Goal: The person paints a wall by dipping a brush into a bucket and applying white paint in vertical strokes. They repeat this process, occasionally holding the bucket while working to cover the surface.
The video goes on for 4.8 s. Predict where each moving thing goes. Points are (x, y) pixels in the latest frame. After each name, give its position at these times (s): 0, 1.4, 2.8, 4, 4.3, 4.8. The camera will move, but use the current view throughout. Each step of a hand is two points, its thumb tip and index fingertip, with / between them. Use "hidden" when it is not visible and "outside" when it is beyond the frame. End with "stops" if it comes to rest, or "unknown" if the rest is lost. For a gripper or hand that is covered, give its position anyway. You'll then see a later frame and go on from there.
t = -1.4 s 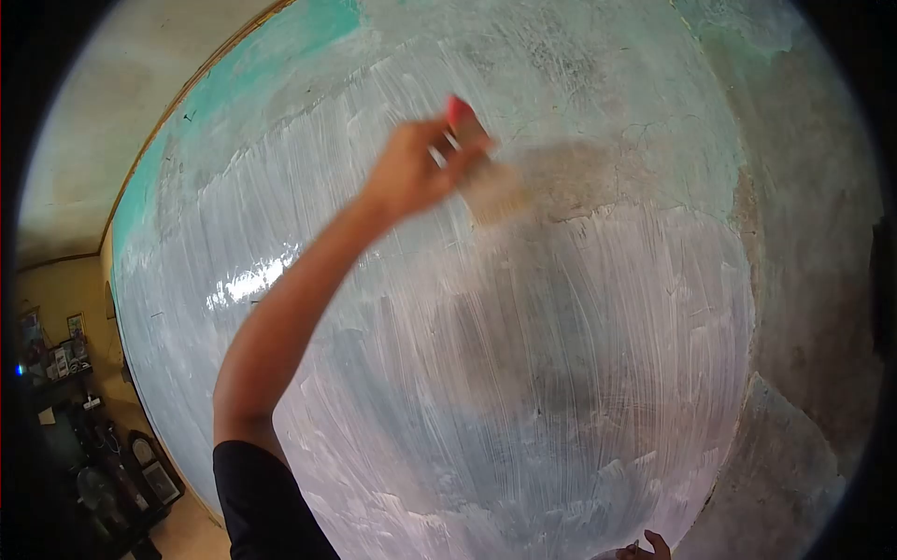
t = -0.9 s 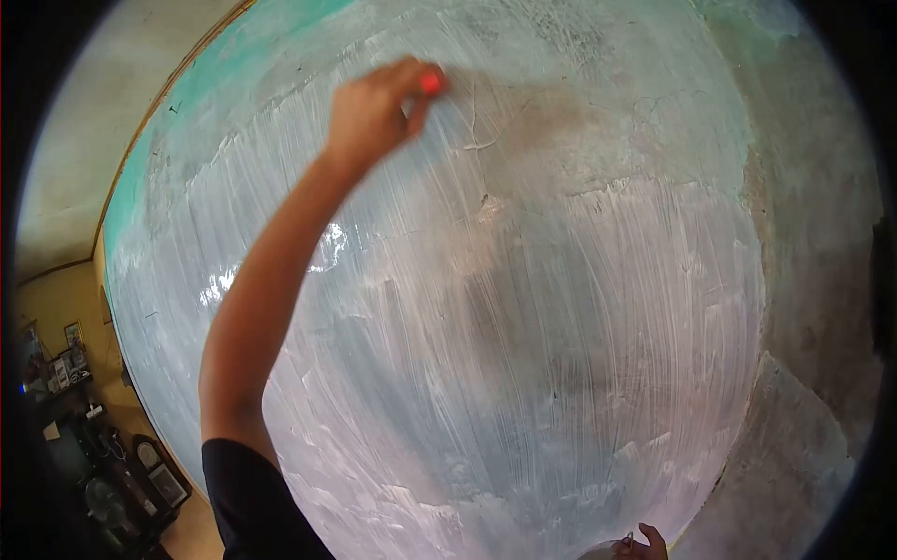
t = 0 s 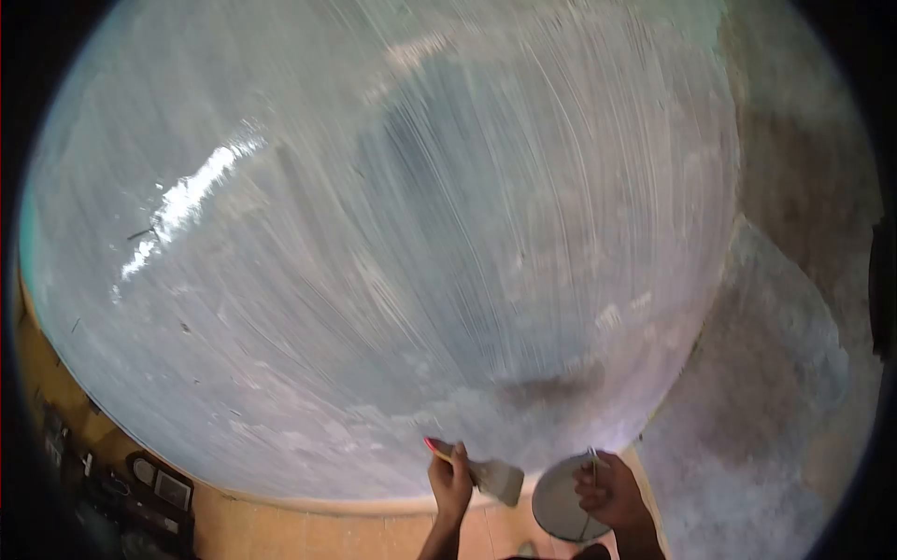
paintbrush with red-tipped handle: (481, 472) (606, 415) (618, 414) outside hidden outside
paint bucket with wire handle: (569, 500) (650, 451) (652, 436) (639, 444) (629, 435) (642, 445)
left hand: (461, 444)/(466, 455) (619, 419)/(610, 413) (620, 418)/(617, 410) outside unknown
right hand: (604, 451)/(591, 466) (665, 368)/(659, 398) (677, 358)/(671, 381) (665, 375)/(661, 389) (659, 381)/(657, 397) (670, 393)/(666, 408)

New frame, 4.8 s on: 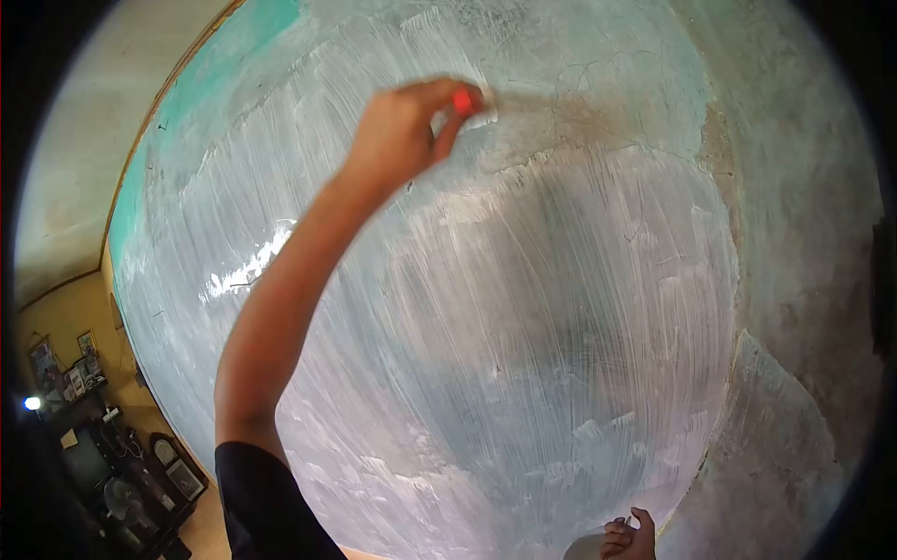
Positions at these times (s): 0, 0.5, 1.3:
paintbrush with red-tipped handle: (468, 104) (452, 106) (497, 157)
left hand: (465, 109)/(470, 99) (448, 90)/(449, 83) (479, 166)/(497, 157)

